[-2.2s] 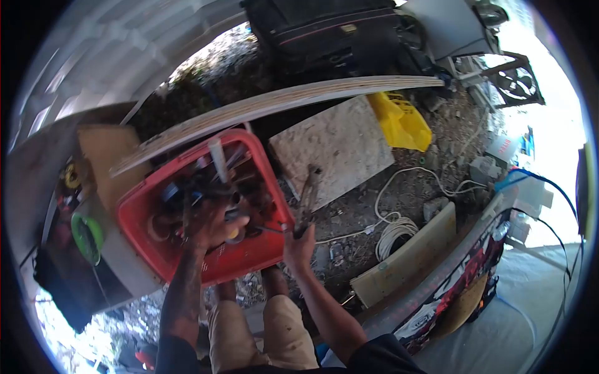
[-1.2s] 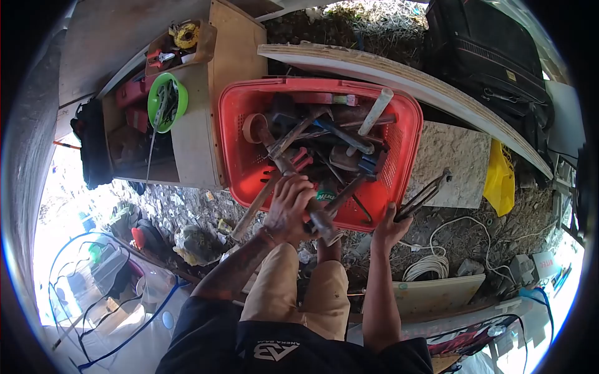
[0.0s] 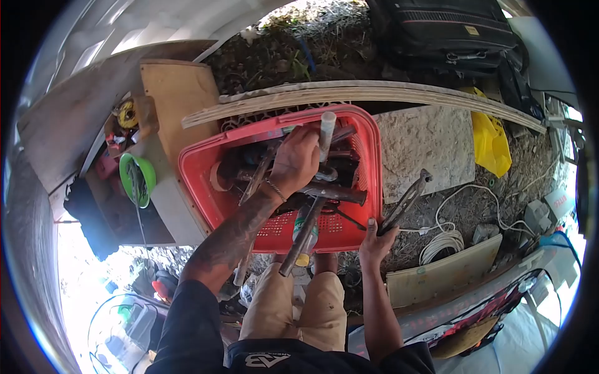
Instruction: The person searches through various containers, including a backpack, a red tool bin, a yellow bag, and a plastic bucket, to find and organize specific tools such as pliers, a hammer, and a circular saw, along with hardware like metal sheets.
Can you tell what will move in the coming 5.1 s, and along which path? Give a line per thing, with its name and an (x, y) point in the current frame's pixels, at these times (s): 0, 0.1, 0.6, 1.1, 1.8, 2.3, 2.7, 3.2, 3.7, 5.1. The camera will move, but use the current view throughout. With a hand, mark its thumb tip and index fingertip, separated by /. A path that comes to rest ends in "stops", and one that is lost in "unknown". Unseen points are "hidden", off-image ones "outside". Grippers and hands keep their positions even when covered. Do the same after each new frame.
long metal pliers: (405, 201) (405, 201) (404, 202) (404, 201) (404, 202) (405, 201) (419, 173) (405, 154) (400, 167) (416, 189)
red plastic tool basket: (285, 181) (287, 180) (289, 179) (288, 183) (287, 185) (289, 187) (280, 185) (281, 187) (277, 200) (303, 198)
hammer with white handle: (326, 137) (327, 135) (331, 205) stops
left hand: (319, 149)/(320, 134) (335, 159)/(332, 132) (356, 150)/(356, 137) (348, 135)/(347, 117) (339, 151)/(337, 138) (303, 196)/(303, 179) (233, 225)/(207, 225) (216, 204)/(208, 207) (214, 219)/(212, 225) (193, 209)/(179, 197)
right hand: (373, 218)/(385, 218) (373, 218)/(383, 217) (372, 219)/(383, 216) (372, 218)/(382, 217) (373, 217)/(384, 217) (373, 218)/(389, 219) (392, 185)/(395, 186) (384, 173)/(391, 183) (384, 192)/(390, 188) (405, 210)/(400, 208)

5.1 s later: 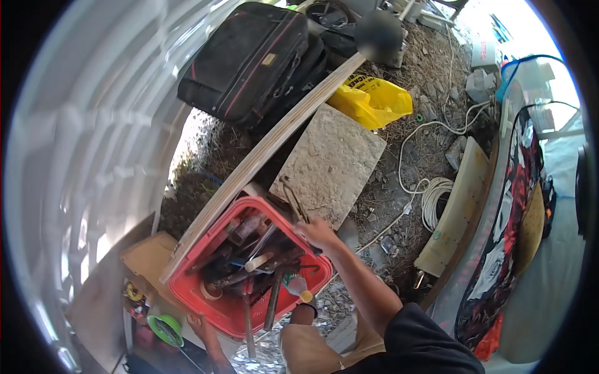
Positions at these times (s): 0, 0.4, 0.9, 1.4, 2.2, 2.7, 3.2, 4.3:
long metal pliers: (298, 208) (382, 172) (442, 143) (440, 145) (433, 94) (401, 80) (392, 64) (409, 94)
red plastic tool basket: (251, 267) (316, 148) stops
yellow bag: (373, 101) (373, 101) (376, 101) (380, 88) (362, 105) (375, 82) (369, 85) (370, 84)
black suitcase with red trim: (245, 64) (245, 64) (245, 64) (245, 64) (245, 64) (245, 64) (245, 64) (254, 47)
left hand: (200, 314)/(190, 313) (252, 210)/(215, 207) (373, 90)/(369, 87) (393, 86)/(391, 80) (355, 93)/(356, 87) (358, 50)/(357, 58) (354, 55)/(352, 60) (287, 41)/(273, 37)
right hand: (299, 226)/(302, 227) (389, 194)/(389, 192) (443, 154)/(445, 155) (441, 157)/(444, 159) (438, 100)/(439, 102) (417, 85)/(412, 87) (399, 69)/(399, 69) (414, 102)/(416, 104)

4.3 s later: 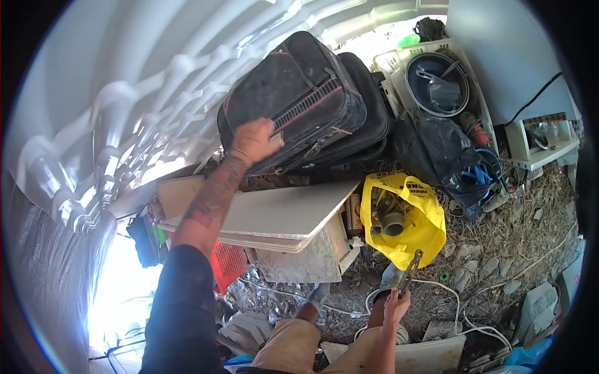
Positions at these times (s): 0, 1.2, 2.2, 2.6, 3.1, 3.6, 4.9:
long metal pliers: (409, 275) (398, 279) (415, 267) (410, 270) (412, 246) (440, 237) (242, 342)
yellow bag: (402, 218) (402, 218) (402, 218) (402, 218) (402, 218) (407, 219) (377, 234)
black suitcase with red trim: (290, 103) (278, 109) (278, 93) (274, 90) (288, 97) (285, 101) (285, 101)
black soft tool case: (367, 112) (367, 112) (366, 120) (361, 126) (381, 128) (419, 132) hidden
left hand: (281, 143)/(271, 130) (247, 107)/(227, 104) (365, 138)/(364, 106) (341, 142)/(340, 107) (370, 140)/(372, 113) (413, 268)/(419, 245) (241, 335)/(246, 336)
right hand: (396, 288)/(397, 291) (386, 293)/(388, 294) (401, 279)/(402, 281) (397, 281)/(397, 283) (407, 265)/(410, 264) (433, 261)/(439, 255) (244, 353)/(241, 343)

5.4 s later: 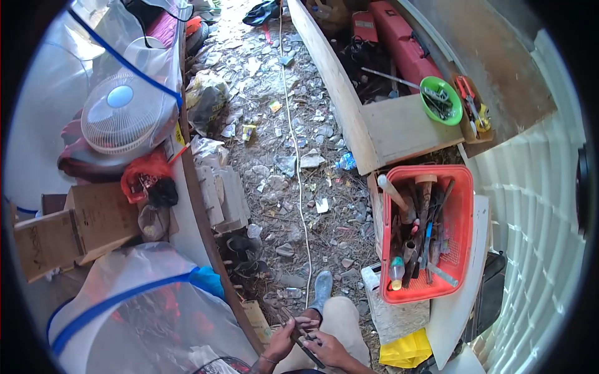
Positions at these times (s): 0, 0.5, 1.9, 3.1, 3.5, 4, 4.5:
long metal pliers: (301, 338) (252, 145) (234, 25) outside outside outside outside
left hand: (293, 317)/(311, 319) (245, 129)/(259, 141) (239, 25)/(240, 25) outside outside outside outside
right hand: (304, 343)/(305, 340) (252, 147)/(258, 152) outside outside outside outside outside

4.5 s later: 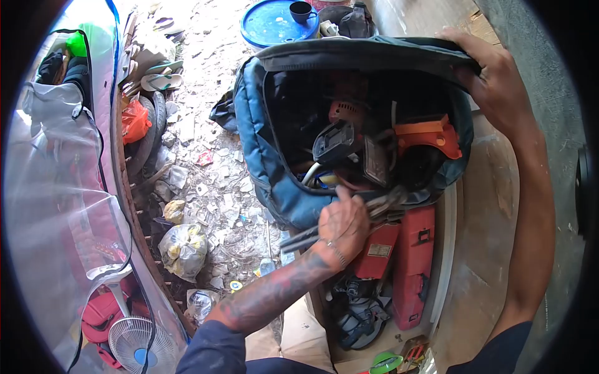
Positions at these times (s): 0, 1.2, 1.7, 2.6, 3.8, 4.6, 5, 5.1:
long metal pliers: (360, 217) (413, 157) (357, 166) (161, 236) (132, 112) (145, 63) outside outside
blue backpack: (351, 131) (366, 130) (353, 126) (372, 125) stops
black smartphone: hidden hidden hidden (370, 114) (302, 106) (283, 15) stops
orange circular saw: (426, 138) (427, 109) (392, 125) hidden hidden hidden hidden hidden
left hand: (365, 214)/(357, 211) (413, 147)/(416, 143) (373, 182)/(380, 173) (157, 246)/(161, 237) (124, 121)/(130, 117) (143, 67)/(142, 73) outside outside
right hand: (461, 64)/(450, 38) (461, 78)/(454, 56) (450, 71)/(437, 45) (397, 166)/(380, 135) (277, 147)/(329, 118) (165, 63)/(185, 71) (157, 0)/(170, 7) outside

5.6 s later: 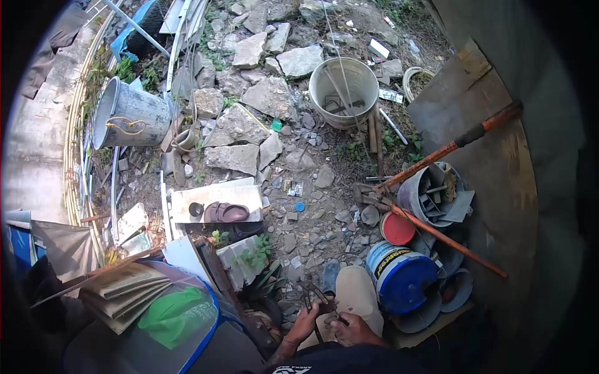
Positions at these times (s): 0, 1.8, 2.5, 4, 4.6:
long metal pliers: (314, 307) outside outside outside outside
left hand: (317, 301)/(331, 301) outside outside outside outside
right hand: (332, 324)/(331, 323) outside outside outside outside

